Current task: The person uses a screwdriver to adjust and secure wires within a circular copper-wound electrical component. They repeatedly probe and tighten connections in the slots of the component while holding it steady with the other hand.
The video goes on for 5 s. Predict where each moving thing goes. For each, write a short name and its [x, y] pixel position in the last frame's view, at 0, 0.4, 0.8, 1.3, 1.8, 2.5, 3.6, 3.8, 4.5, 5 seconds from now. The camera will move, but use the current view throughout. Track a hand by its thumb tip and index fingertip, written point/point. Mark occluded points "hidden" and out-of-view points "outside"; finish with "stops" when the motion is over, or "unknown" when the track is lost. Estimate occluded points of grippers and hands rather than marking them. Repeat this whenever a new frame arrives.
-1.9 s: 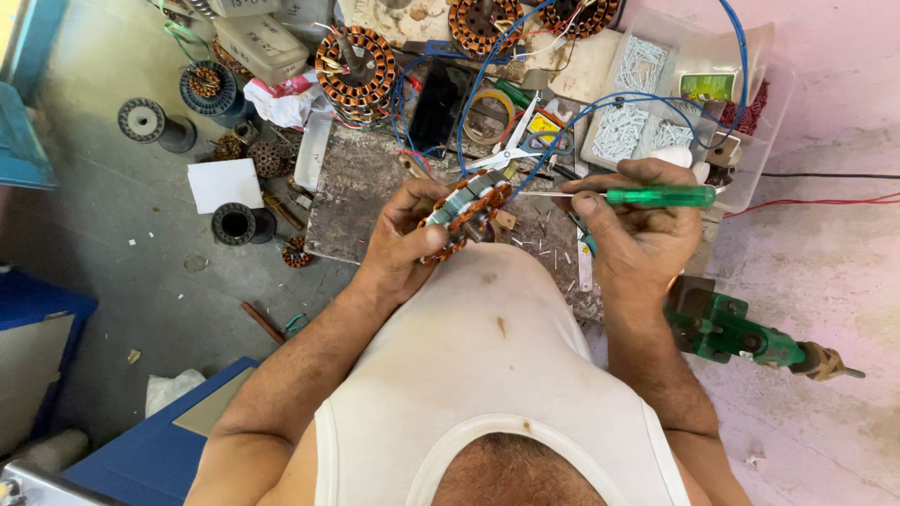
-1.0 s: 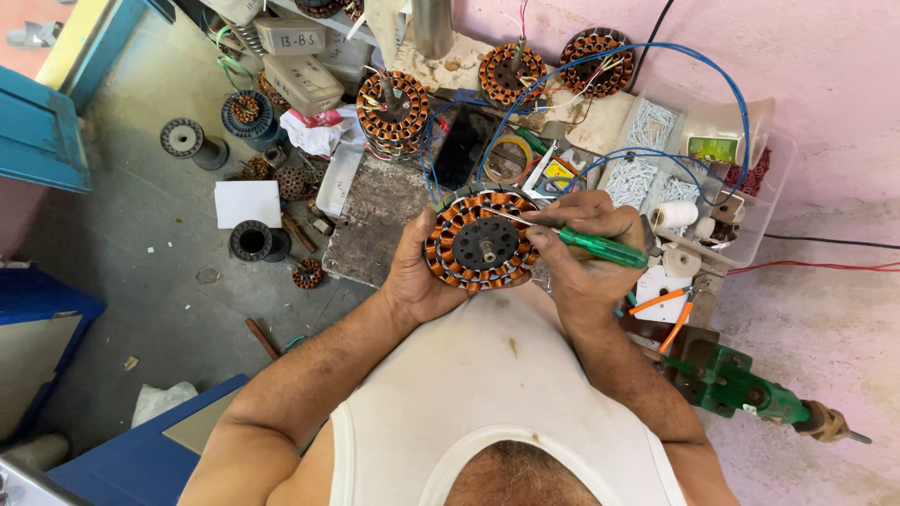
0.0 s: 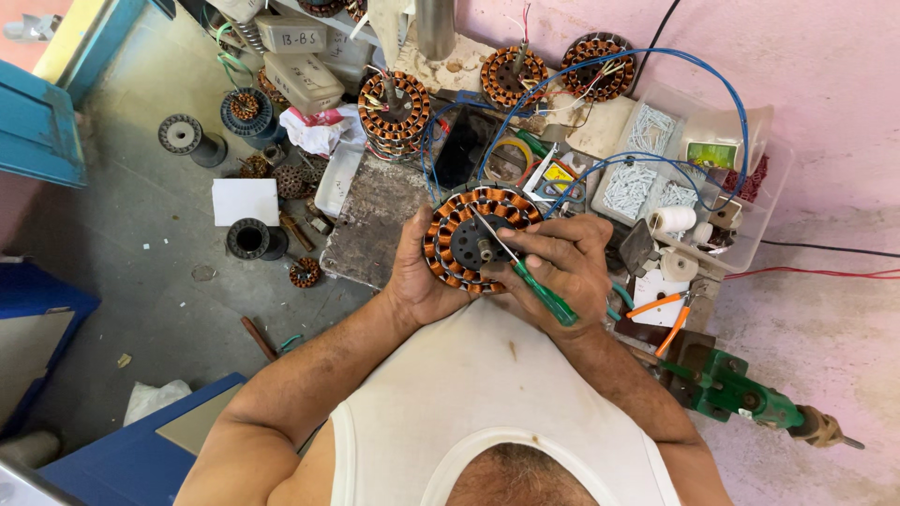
copper-wound circular stator: [481, 242] [480, 240] [478, 237] [480, 239] [482, 239] [492, 250] [521, 271] [532, 270] [548, 249] [541, 247]
green-handled screwdriver: [526, 274] [525, 261] [523, 242] [527, 241] [538, 233] [551, 226] [566, 287] [577, 282] [682, 240] [664, 233]
left hand: [420, 203]/[495, 208] [415, 203]/[495, 206] [415, 200]/[491, 201] [420, 203]/[493, 204] [428, 207]/[494, 201] [471, 238]/[479, 220] [513, 235]/[524, 232] [525, 235]/[536, 228] [496, 212]/[558, 210] [493, 207]/[559, 208]
right hand: [481, 271]/[527, 260] [489, 272]/[512, 249] [503, 273]/[512, 237] [527, 266]/[524, 235] [557, 234]/[529, 219] [588, 208]/[544, 225] [548, 258]/[558, 218] [562, 255]/[568, 215] [727, 227]/[668, 195] [610, 224]/[645, 211]

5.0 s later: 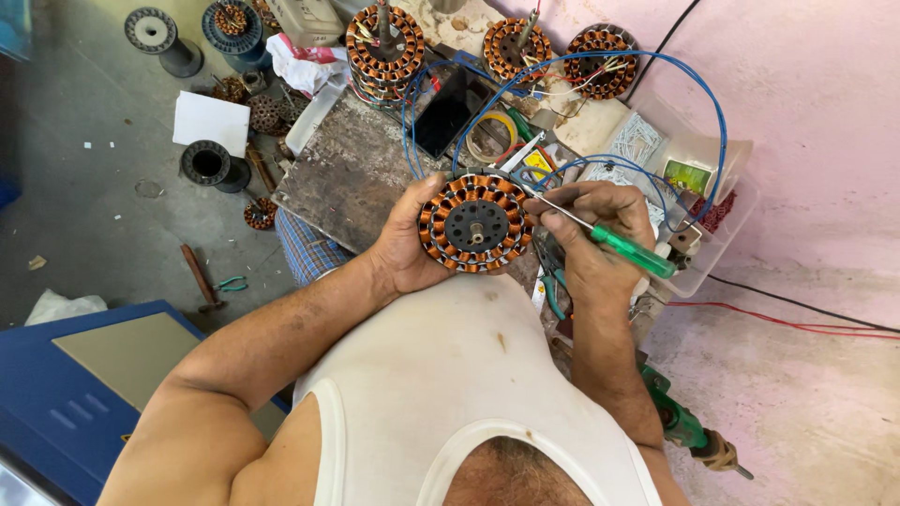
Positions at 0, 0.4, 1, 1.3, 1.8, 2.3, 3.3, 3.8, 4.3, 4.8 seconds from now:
green-handled screwdriver: [596, 232] [573, 195] [545, 185] [547, 185] [542, 182] [524, 185] [532, 256] [545, 247] stops
right hand: [547, 213]/[583, 205] [532, 199]/[583, 169] [519, 191]/[544, 169] [521, 190]/[548, 162] [520, 189]/[540, 164] [505, 193]/[515, 171] [504, 223]/[520, 231] [509, 216]/[534, 221] [518, 217]/[544, 219] [515, 221]/[542, 220]

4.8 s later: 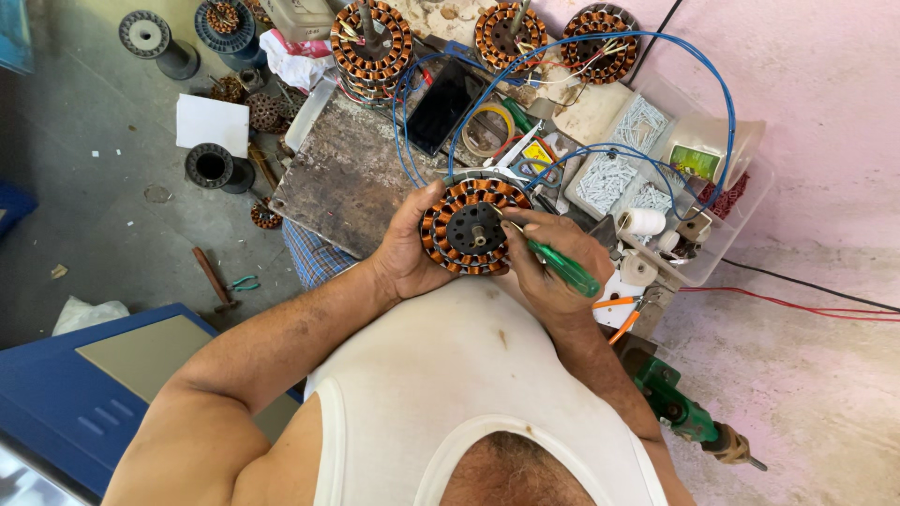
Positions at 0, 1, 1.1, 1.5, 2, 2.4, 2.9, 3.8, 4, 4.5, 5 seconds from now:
copper-wound circular stator: [477, 226] [482, 225] [483, 225] [492, 218] [507, 228] [512, 229] [502, 225] [494, 224] stops
green-handled screwdriver: [541, 250] [544, 246] [538, 251] [569, 258] [586, 249] [598, 242] [613, 233] [594, 283] [591, 284] [595, 287] [591, 277]
left hand: [433, 180]/[494, 194] [447, 193]/[501, 195] [449, 202]/[490, 196] [495, 268]/[479, 221] [537, 296]/[510, 252] [524, 270]/[541, 211] [521, 279]/[534, 205] [513, 275]/[526, 206] [514, 277]/[526, 207] [515, 280]/[529, 207] [505, 277]/[491, 257]
right hand: [508, 227]/[535, 227] [509, 229]/[537, 221] [509, 229]/[528, 224] [532, 245]/[562, 243] [560, 230]/[526, 210] [576, 232]/[540, 212] [605, 239]/[624, 219] [552, 266]/[584, 258] [551, 267]/[579, 261] [552, 269]/[584, 263] [561, 270]/[590, 269]

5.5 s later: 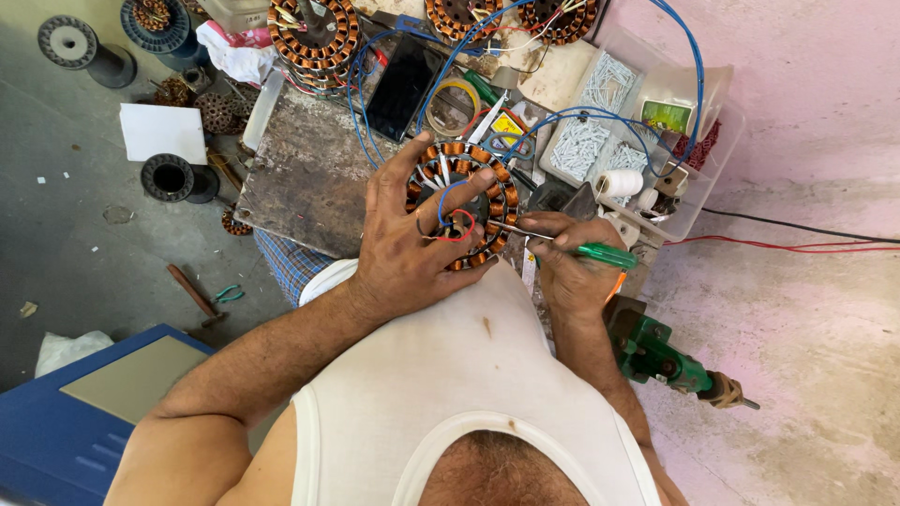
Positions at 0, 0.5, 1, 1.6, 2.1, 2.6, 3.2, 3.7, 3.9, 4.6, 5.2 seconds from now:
green-handled screwdriver: [568, 245] [598, 250] [576, 271] [569, 284] [588, 265] [579, 277] [566, 272] [562, 277] [564, 274] [571, 275] [567, 266]
left hand: [481, 259]/[467, 238] [481, 262]/[464, 237] [479, 264]/[464, 239] [481, 263]/[463, 240] [478, 267]/[465, 240] [484, 267]/[493, 196] [484, 272]/[496, 196] [481, 269]/[465, 245] [482, 267]/[467, 245] [487, 274]/[496, 196] [480, 267]/[465, 247]
right hand: [536, 250]/[563, 241] [560, 243]/[595, 238] [532, 256]/[561, 255] [523, 261]/[541, 268] [551, 252]/[579, 250] [533, 252]/[564, 252] [524, 252]/[549, 248] [519, 254]/[546, 254] [523, 253]/[548, 255] [529, 256]/[554, 255] [521, 250]/[541, 247]

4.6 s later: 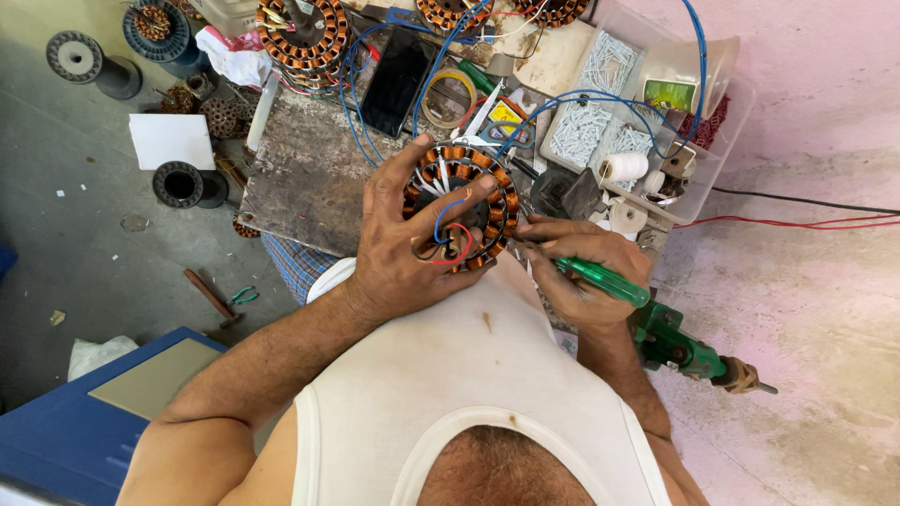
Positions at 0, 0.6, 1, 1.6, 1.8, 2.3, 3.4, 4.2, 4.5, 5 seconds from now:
copper-wound circular stator: [460, 205] [457, 205] [457, 206] [458, 208] [472, 194] [473, 218] [480, 227] stops
green-handled screwdriver: [571, 264] [567, 256] [569, 253] [603, 235] [620, 229] [593, 227] [571, 251] [557, 257] [560, 256] [585, 243]
left hand: [486, 267]/[488, 188] [479, 261]/[462, 241] [481, 262]/[462, 238] [489, 274]/[459, 240] [460, 233]/[451, 188] [407, 164]/[495, 171] [426, 172]/[506, 185] [431, 169]/[508, 183] [435, 169]/[508, 185] [428, 180]/[504, 180]
right hand: [527, 247]/[552, 245] [519, 241]/[538, 237] [524, 241]/[547, 241] [569, 229]/[599, 222] [580, 220]/[619, 214] [548, 216]/[582, 206] [522, 232]/[549, 235] [510, 245]/[528, 253] [516, 253]/[531, 263] [548, 232]/[571, 226]

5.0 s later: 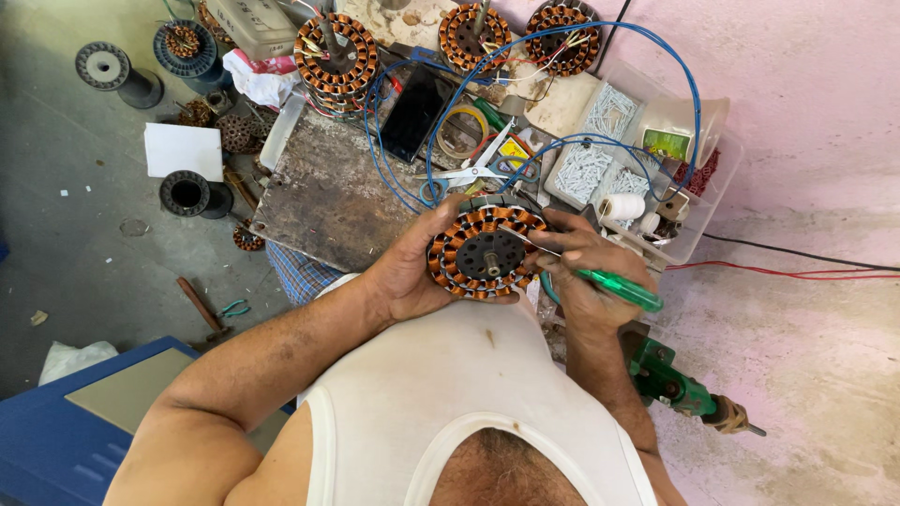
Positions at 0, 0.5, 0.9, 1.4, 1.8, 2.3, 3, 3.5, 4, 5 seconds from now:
green-handled screwdriver: [582, 271] [592, 226] [596, 226] [577, 242] [575, 247] [583, 235] [577, 236] [555, 258] [532, 287] [547, 287]
left hand: [442, 201]/[510, 208] [445, 185]/[519, 217] [446, 185]/[517, 213] [451, 189]/[517, 213] [451, 191]/[517, 213] [455, 192]/[518, 217] [443, 181]/[519, 213] [445, 185]/[515, 213] stops
right hand: [548, 258]/[570, 254] [560, 218]/[594, 205] [563, 218]/[599, 206] [541, 233]/[572, 229] [543, 234]/[575, 227] [549, 232]/[587, 215] [543, 233]/[580, 220] [516, 247]/[543, 241] [492, 258]/[511, 261] [507, 258]/[529, 263]

